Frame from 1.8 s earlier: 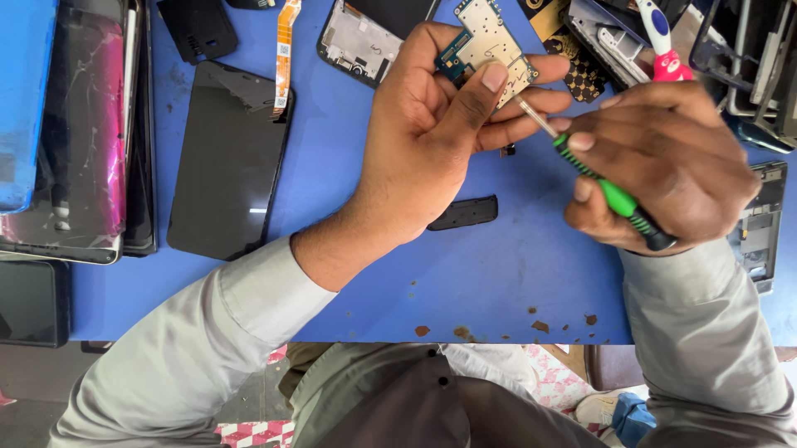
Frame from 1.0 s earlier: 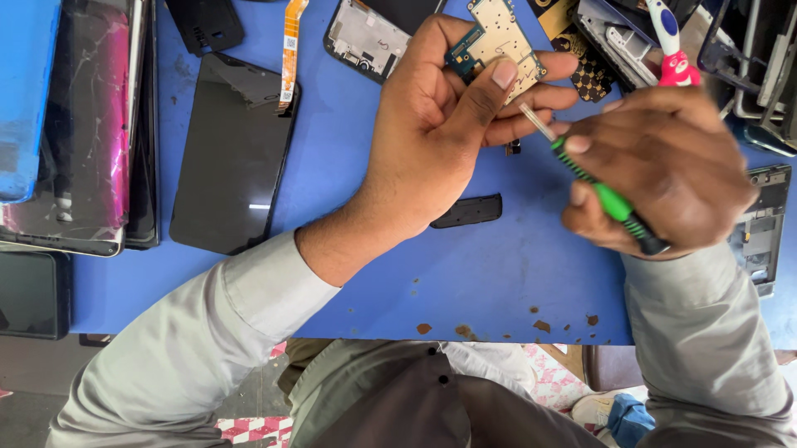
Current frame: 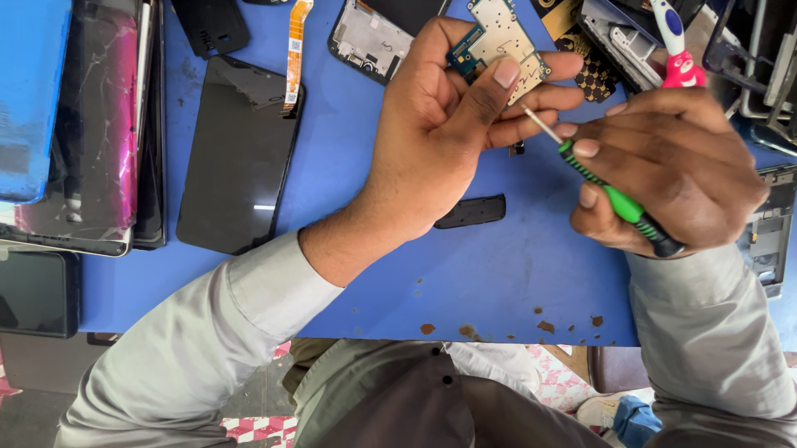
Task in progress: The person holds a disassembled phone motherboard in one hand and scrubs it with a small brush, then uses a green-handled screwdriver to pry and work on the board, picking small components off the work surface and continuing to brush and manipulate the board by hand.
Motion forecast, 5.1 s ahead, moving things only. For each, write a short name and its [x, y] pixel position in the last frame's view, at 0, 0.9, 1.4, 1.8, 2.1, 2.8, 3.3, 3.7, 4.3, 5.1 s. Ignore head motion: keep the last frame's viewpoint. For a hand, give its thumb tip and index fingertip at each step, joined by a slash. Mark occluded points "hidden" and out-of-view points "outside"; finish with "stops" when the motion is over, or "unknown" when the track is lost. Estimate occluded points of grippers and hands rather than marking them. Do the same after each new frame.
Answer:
green-handled screwdriver: [603, 183] [592, 188] [597, 184] [597, 185] [602, 178] [587, 186] [593, 183] [596, 183] [595, 184] [585, 187]
right hand: [584, 162]/[591, 149] [572, 167]/[582, 158] [581, 170]/[586, 152] [579, 165]/[588, 153] [574, 163]/[586, 150] [571, 168]/[580, 156] [572, 166]/[581, 154] [576, 166]/[583, 153] [581, 164]/[583, 154] [566, 167]/[577, 157]

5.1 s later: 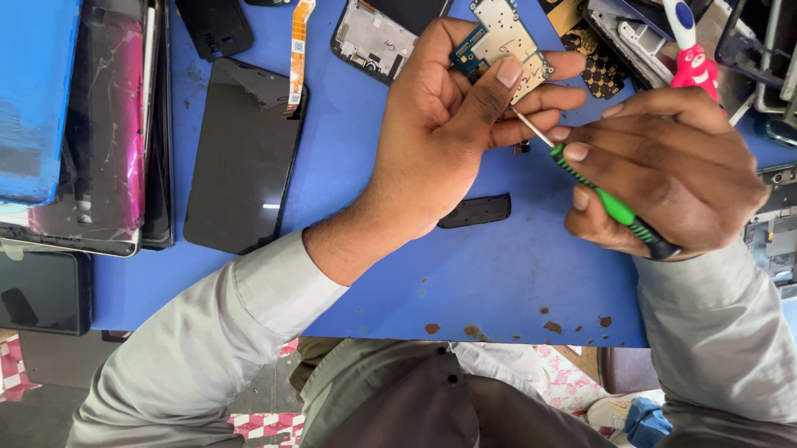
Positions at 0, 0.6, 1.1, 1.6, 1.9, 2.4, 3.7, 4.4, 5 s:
phone motherboard: [502, 46] [505, 46] [503, 48] [500, 49] [498, 49] [501, 48] [493, 49] [485, 58] [493, 56]
green-handled screwdriver: [593, 185] [597, 186] [615, 174] [619, 171] [614, 173] [604, 183] [583, 179] [586, 171] [603, 152]
left hand: [510, 62]/[514, 40] [513, 65]/[516, 35] [510, 67]/[511, 46] [510, 66]/[509, 65] [508, 65]/[503, 66] [508, 67]/[506, 63] [501, 68]/[500, 62] [484, 65]/[495, 51] [500, 63]/[519, 35]
right hand: [574, 165]/[584, 155] [578, 168]/[584, 156] [587, 158]/[598, 144] [596, 158]/[600, 137] [597, 154]/[610, 137] [592, 171]/[598, 153] [565, 163]/[576, 152] [568, 152]/[575, 145] [587, 138]/[599, 116]

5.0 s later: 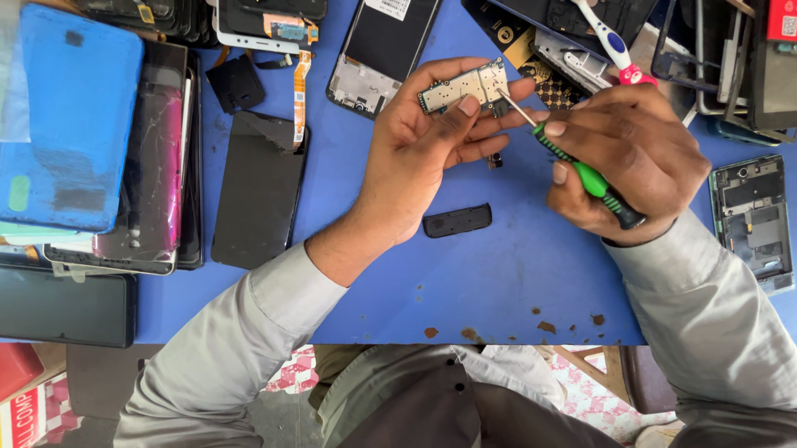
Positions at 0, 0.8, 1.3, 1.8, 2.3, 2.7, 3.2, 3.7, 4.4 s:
phone motherboard: [466, 90] [460, 89] [463, 93] [478, 97] [479, 97] [477, 93] [493, 106] [452, 72] [497, 66]
green-handled screwdriver: [570, 161] [564, 166] [564, 164] [566, 157] [556, 165] [552, 164] [560, 154] [721, 103] [564, 94]
left hand: [470, 94]/[487, 71] [463, 97]/[477, 81] [467, 103]/[482, 90] [449, 88]/[491, 88] [448, 89]/[489, 84] [452, 87]/[493, 79] [472, 98]/[506, 90] [425, 73]/[456, 63] [477, 64]/[484, 58]
right hand: [555, 150]/[560, 129] [549, 158]/[549, 144] [544, 155]/[547, 135] [552, 155]/[549, 135] [543, 166]/[545, 139] [546, 163]/[547, 137] [550, 163]/[554, 140] [683, 74]/[697, 68] [584, 87]/[573, 69]

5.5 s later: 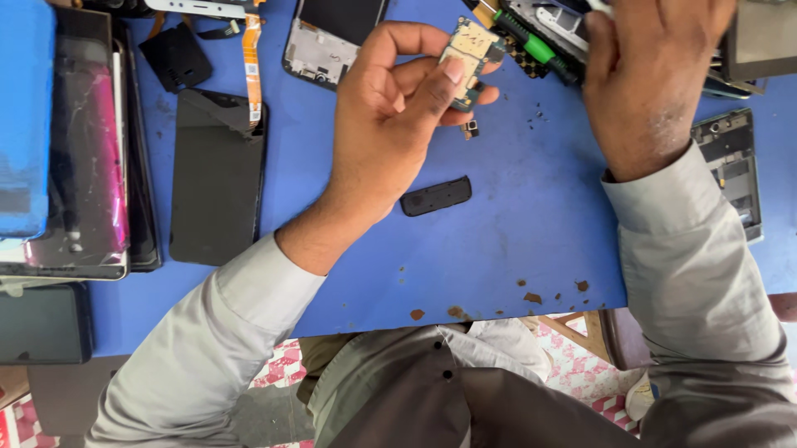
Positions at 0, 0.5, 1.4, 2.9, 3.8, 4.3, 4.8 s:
pink, white and blue toothbrush: [599, 9] [555, 70] [571, 72] [529, 112] [605, 59] [526, 67] [509, 86]
left hand: [455, 65]/[449, 58] [464, 74]/[467, 37] [471, 90]/[482, 50] [473, 99]/[488, 28] [471, 88]/[476, 17] [464, 81]/[467, 9] [453, 74]/[448, 44]
right hand: [612, 49]/[613, 16] [557, 57]/[551, 57] [570, 76]/[565, 82] [514, 110]/[532, 102] [576, 71]/[599, 40] [534, 84]/[523, 70] [530, 103]/[508, 96]

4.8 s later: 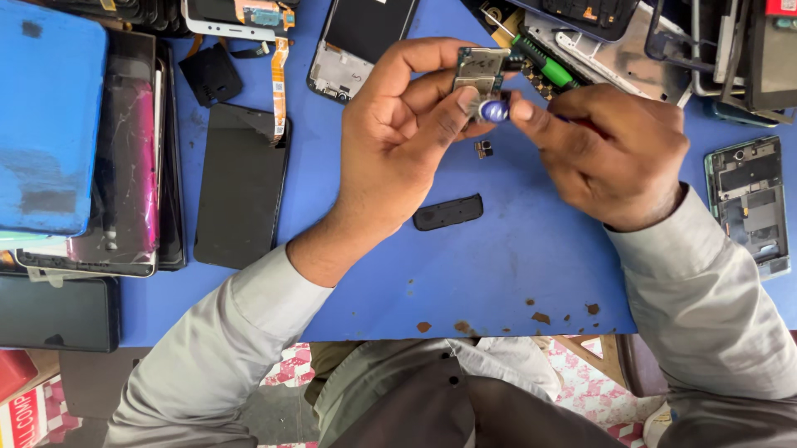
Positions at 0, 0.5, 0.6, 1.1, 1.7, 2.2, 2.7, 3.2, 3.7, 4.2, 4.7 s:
phone motherboard: [481, 77] [489, 87] [488, 90] [466, 95] [474, 76] [480, 89] [504, 76] [490, 65] [483, 61] [477, 61] [466, 61]
pink, white and blue toothbrush: [517, 113] [635, 50] [555, 78] [588, 38] [519, 92] [552, 76] [506, 117] [528, 85] [558, 70] [611, 72] [663, 51]
left hand: [468, 95]/[465, 65] [476, 105]/[479, 75] [478, 107]/[478, 76] [468, 100]/[471, 70] [458, 81]/[474, 57] [431, 81]/[497, 61] [401, 92]/[498, 57] [464, 103]/[480, 43] [458, 87]/[474, 36] [446, 76]/[468, 39] [443, 73]/[455, 48]
right hand: [546, 123]/[524, 117] [623, 76]/[614, 32] [579, 92]/[575, 74] [594, 79]/[596, 69] [554, 110]/[537, 91] [568, 115]/[549, 84] [540, 126]/[530, 124] [554, 104]/[560, 119] [570, 107]/[558, 81] [606, 86]/[611, 49] [659, 77]/[660, 69]

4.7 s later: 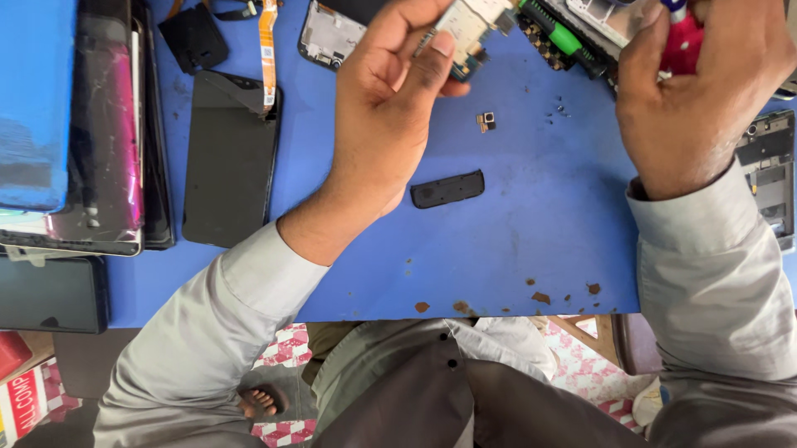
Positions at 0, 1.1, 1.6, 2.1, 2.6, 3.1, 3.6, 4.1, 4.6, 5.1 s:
phone motherboard: [468, 27] [466, 32] [458, 32] [472, 38] [459, 32] [459, 32] [480, 41] [498, 82] [488, 97] [477, 101]
pink, white and blue toothbrush: [677, 17] [604, 22] [600, 26] [606, 43] [593, 21] stops
small camera module: [487, 119] [487, 119] [487, 119] [487, 119] [487, 119] [493, 122] [530, 92] [539, 82] [524, 88] [516, 96]
left hand: [444, 41]/[456, 14] [452, 39]/[456, 12] [443, 38]/[451, 25] [450, 37]/[454, 28] [431, 20]/outside [438, 23]/[445, 10] [475, 57]/[475, 41] [504, 104]/[487, 78] [509, 109]/[504, 76] [509, 108]/[498, 88]
right hand: [670, 48]/[672, 38] [636, 69]/[627, 43] [622, 75]/[619, 47] [603, 84]/[608, 53] [525, 118]/[509, 100] [506, 121]/[509, 109] [541, 89]/[559, 87] [539, 89]/[565, 80] [534, 94]/[549, 84] [519, 97]/[536, 92]

